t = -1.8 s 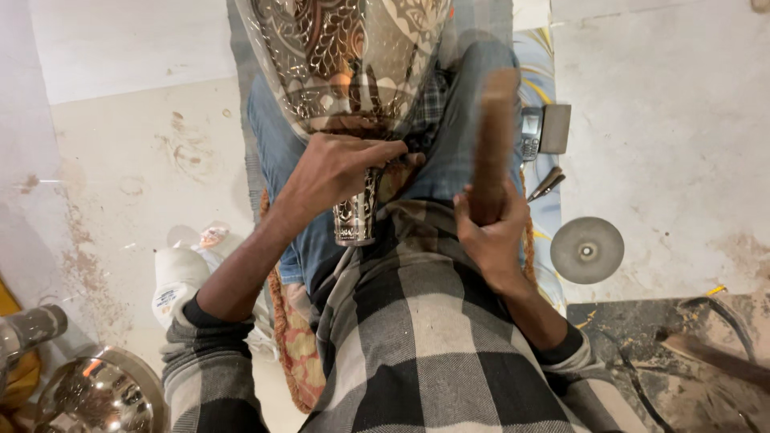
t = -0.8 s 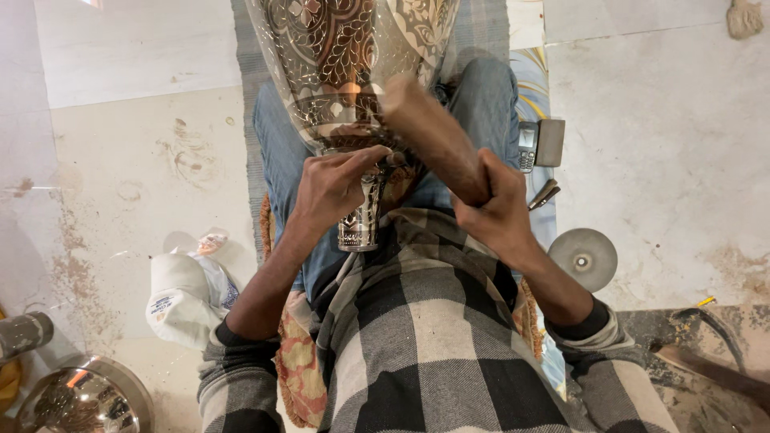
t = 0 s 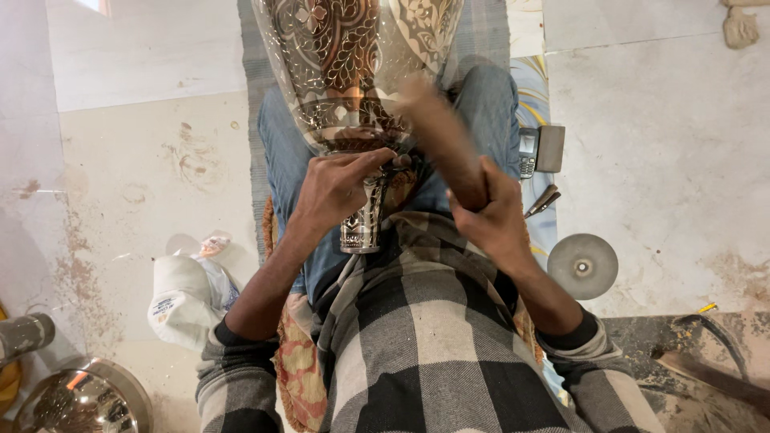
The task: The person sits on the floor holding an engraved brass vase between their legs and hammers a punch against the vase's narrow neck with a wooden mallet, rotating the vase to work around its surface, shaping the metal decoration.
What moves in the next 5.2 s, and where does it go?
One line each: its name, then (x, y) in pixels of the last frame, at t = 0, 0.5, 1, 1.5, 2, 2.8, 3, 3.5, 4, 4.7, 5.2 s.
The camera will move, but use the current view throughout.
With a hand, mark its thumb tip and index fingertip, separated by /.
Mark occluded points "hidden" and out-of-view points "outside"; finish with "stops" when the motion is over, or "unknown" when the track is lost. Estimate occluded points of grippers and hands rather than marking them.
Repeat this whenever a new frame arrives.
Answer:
wooden mallet stick: (448, 144) (420, 153) (458, 164) (489, 158) (441, 144) (434, 144) (440, 139) (412, 148) (432, 151) (468, 165) (449, 153)
left hand: (357, 169)/(388, 154) (358, 168)/(393, 155) (352, 167)/(396, 155) (357, 161)/(396, 151) (352, 160)/(379, 152) (354, 164)/(379, 148) (352, 165)/(381, 149) (353, 163)/(383, 150) (354, 164)/(383, 149) (355, 162)/(391, 151) (361, 154)/(392, 149)
right hand: (460, 203)/(466, 182) (456, 204)/(463, 186) (456, 213)/(464, 196) (461, 194)/(472, 183) (445, 197)/(459, 184) (454, 190)/(463, 173) (448, 191)/(457, 174) (456, 195)/(464, 174) (450, 198)/(457, 176) (456, 197)/(467, 182) (468, 202)/(477, 192)

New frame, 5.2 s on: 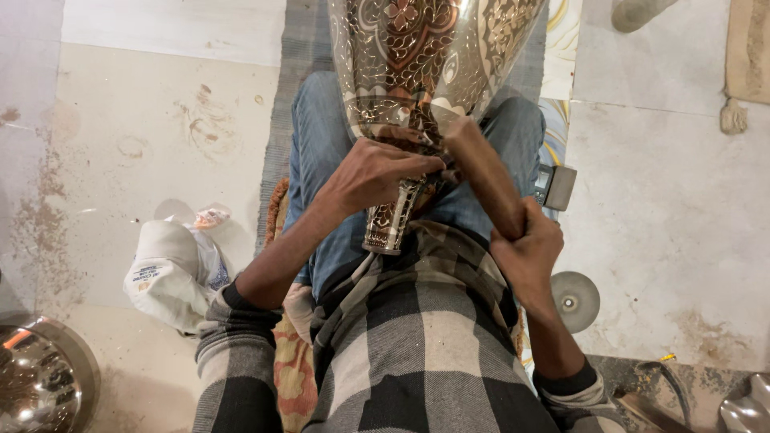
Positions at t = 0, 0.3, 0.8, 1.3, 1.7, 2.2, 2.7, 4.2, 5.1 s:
wooden mallet stick: (486, 177) (494, 183) (488, 186) (488, 149) (462, 151) (467, 129) (437, 144) (462, 150) (446, 143)
small metal punch: (440, 173) (438, 172) (360, 123) (410, 154) (418, 161) (422, 161) (414, 164) (425, 164) (398, 155)
left hand: (405, 160)/(439, 163) (394, 166)/(437, 160) (373, 143)/(364, 112) (395, 161)/(408, 143) (385, 172)/(416, 149) (386, 172)/(417, 151) (387, 173)/(416, 152) (394, 163)/(427, 153) (389, 161)/(396, 141)
right hand: (494, 225)/(505, 218) (501, 220)/(510, 206) (440, 241)/(449, 233) (469, 213)/(478, 205) (485, 206)/(499, 186) (512, 191)/(519, 167) (504, 190)/(512, 168) (504, 203)/(515, 187) (484, 195)/(500, 173)

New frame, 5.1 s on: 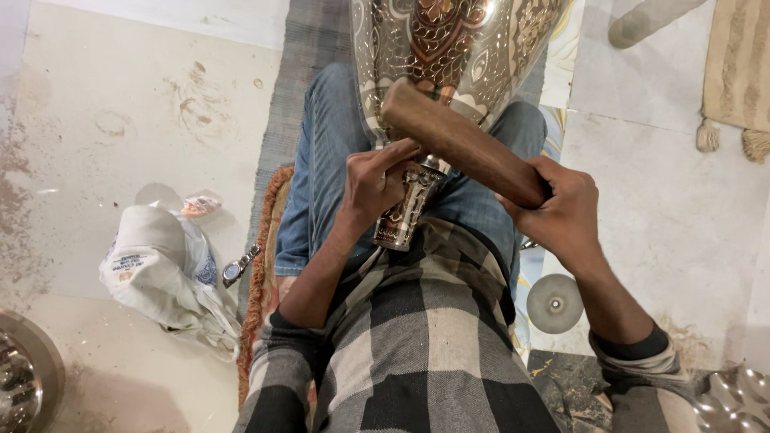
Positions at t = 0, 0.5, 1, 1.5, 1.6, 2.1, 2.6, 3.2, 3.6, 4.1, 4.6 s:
wooden mallet stick: (467, 144) (458, 124) (443, 142) (450, 135) (453, 138) (449, 143) (468, 137) (444, 143) (437, 128) (420, 134) (426, 132)
small metal punch: (419, 153) (424, 150) hidden hidden hidden hidden (425, 154) (408, 167) (411, 161) hidden hidden
left hand: (408, 158)/(419, 138) (413, 156)/(420, 141) (397, 160)/(418, 144) (398, 159)/(420, 145) (396, 159)/(420, 146) (392, 163)/(419, 146) (398, 159)/(422, 144) stops
right hand: (501, 197)/(519, 176) (525, 182)/(524, 150) (521, 182)/(525, 154) (519, 186)/(524, 158) (516, 185)/(526, 162) (519, 190)/(522, 168) (517, 187)/(526, 166) (498, 192)/(501, 167) (482, 182)/(489, 150) (502, 170)/(503, 141) (507, 171)/(508, 146)

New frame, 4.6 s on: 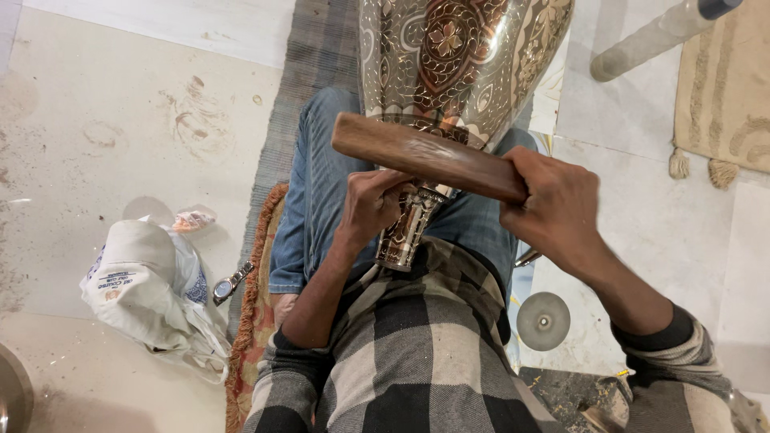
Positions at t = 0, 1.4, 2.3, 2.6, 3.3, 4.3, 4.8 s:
engraved brass vase: (451, 90) (453, 80) (456, 73) stops
wooden mallet stick: (433, 159) (429, 155) (410, 141) (408, 128) (411, 153) (425, 162) (446, 144)
right hand: (509, 198)/(511, 175) (507, 197)/(506, 172) (467, 219)/(460, 169) (481, 208)/(487, 166) (502, 208)/(497, 170) (512, 208)/(506, 173) (523, 209)/(522, 173)

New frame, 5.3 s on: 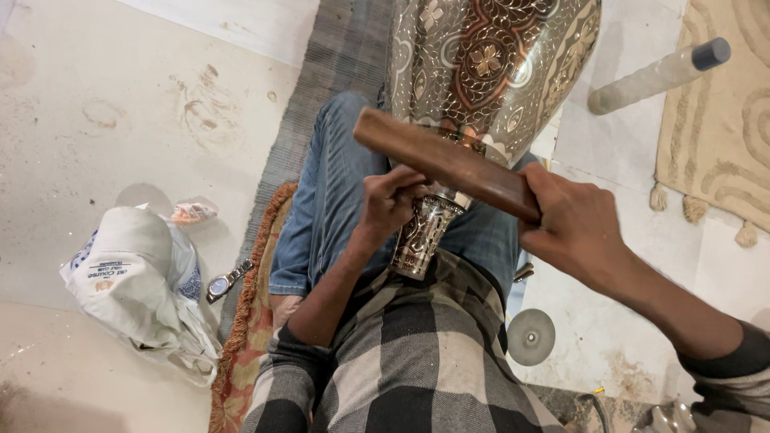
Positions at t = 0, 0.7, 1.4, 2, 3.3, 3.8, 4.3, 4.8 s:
wooden mallet stick: (449, 165) (437, 164) (437, 155) (446, 160) (491, 147) (456, 146) (445, 155) (443, 166)
right hand: (531, 226)/(530, 190) (522, 213)/(516, 176) (522, 209)/(519, 168) (534, 204)/(529, 173) (526, 210)/(530, 176) (519, 203)/(514, 174) (521, 207)/(518, 178) (528, 202)/(527, 178)

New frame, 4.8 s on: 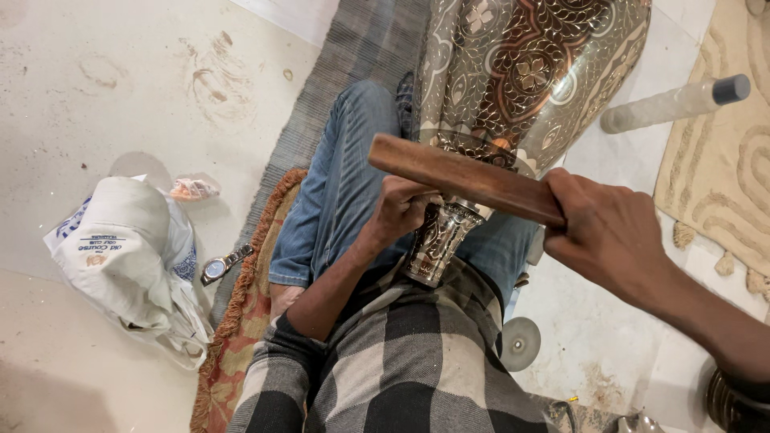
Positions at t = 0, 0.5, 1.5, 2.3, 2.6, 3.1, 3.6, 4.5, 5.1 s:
engraved brass vase: (519, 96) (515, 95) (513, 98) (508, 97) (511, 96) (508, 97) (506, 97) stops
wooden mallet stick: (469, 180) (474, 171) (481, 169) (506, 106) (463, 154) (445, 173) (450, 182) (459, 181) (465, 173)
left hand: (436, 180)/(455, 180) (432, 185)/(450, 183) (441, 181)/(449, 188) (432, 181)/(444, 171) (427, 178)/(444, 173) (429, 177)/(444, 175) (422, 179)/(435, 178) (426, 180)/(432, 182) (426, 180)/(442, 176)
right hand: (551, 228)/(554, 205) (547, 226)/(549, 200) (540, 225)/(549, 200) (521, 209)/(525, 175) (538, 218)/(536, 188) (527, 219)/(530, 189) (532, 220)/(535, 195) (526, 232)/(530, 207) (524, 223)/(527, 198)

